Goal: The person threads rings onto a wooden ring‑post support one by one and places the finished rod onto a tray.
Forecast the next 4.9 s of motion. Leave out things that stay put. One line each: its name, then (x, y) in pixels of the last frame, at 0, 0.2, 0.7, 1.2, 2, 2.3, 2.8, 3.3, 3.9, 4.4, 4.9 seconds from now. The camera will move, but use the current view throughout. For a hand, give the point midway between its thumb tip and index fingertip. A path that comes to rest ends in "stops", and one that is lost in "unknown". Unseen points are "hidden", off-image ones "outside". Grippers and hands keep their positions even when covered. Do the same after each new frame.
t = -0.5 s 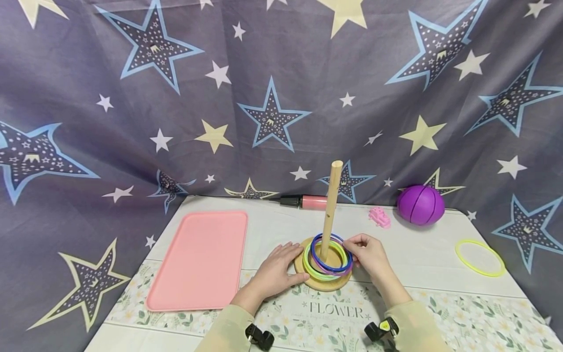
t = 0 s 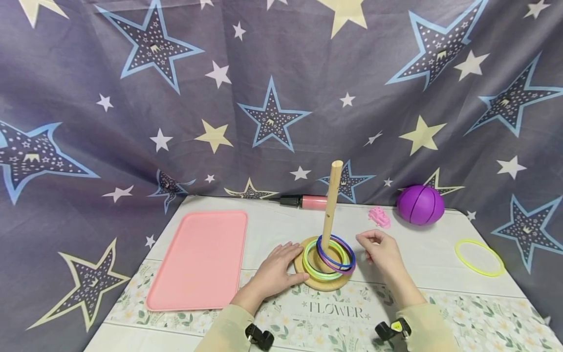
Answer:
yellow plastic ring: (479, 258) (479, 258) (479, 258) (479, 258) (479, 258) (479, 258) (479, 258) (478, 258) (476, 258) (473, 258) (465, 270)
right hand: (352, 237) (366, 235) (393, 234) (422, 238) (462, 248) (472, 254) (480, 263) (484, 265) (489, 270) (489, 271) (484, 274)

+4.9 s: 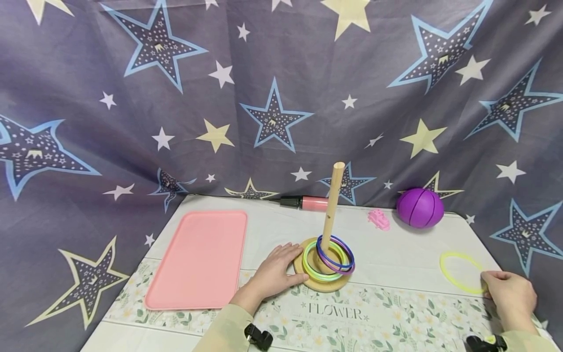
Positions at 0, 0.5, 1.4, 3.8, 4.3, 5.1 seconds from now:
yellow plastic ring: (464, 273) (464, 274) (452, 265) (379, 198) (361, 187) (341, 191)
right hand: (482, 278) (480, 276) (464, 260) (389, 186) (372, 175) (352, 179)

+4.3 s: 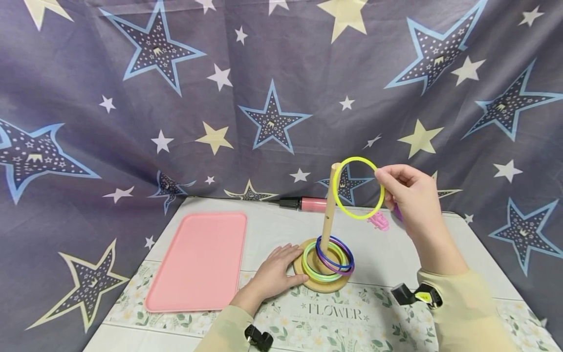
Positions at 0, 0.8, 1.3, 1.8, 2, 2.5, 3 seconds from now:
yellow plastic ring: (359, 188) (339, 192) (336, 207) (336, 223) (336, 228) (336, 237) (336, 246)
right hand: (370, 175) (350, 180) (346, 195) (344, 211) (344, 218) (343, 227) (343, 236)

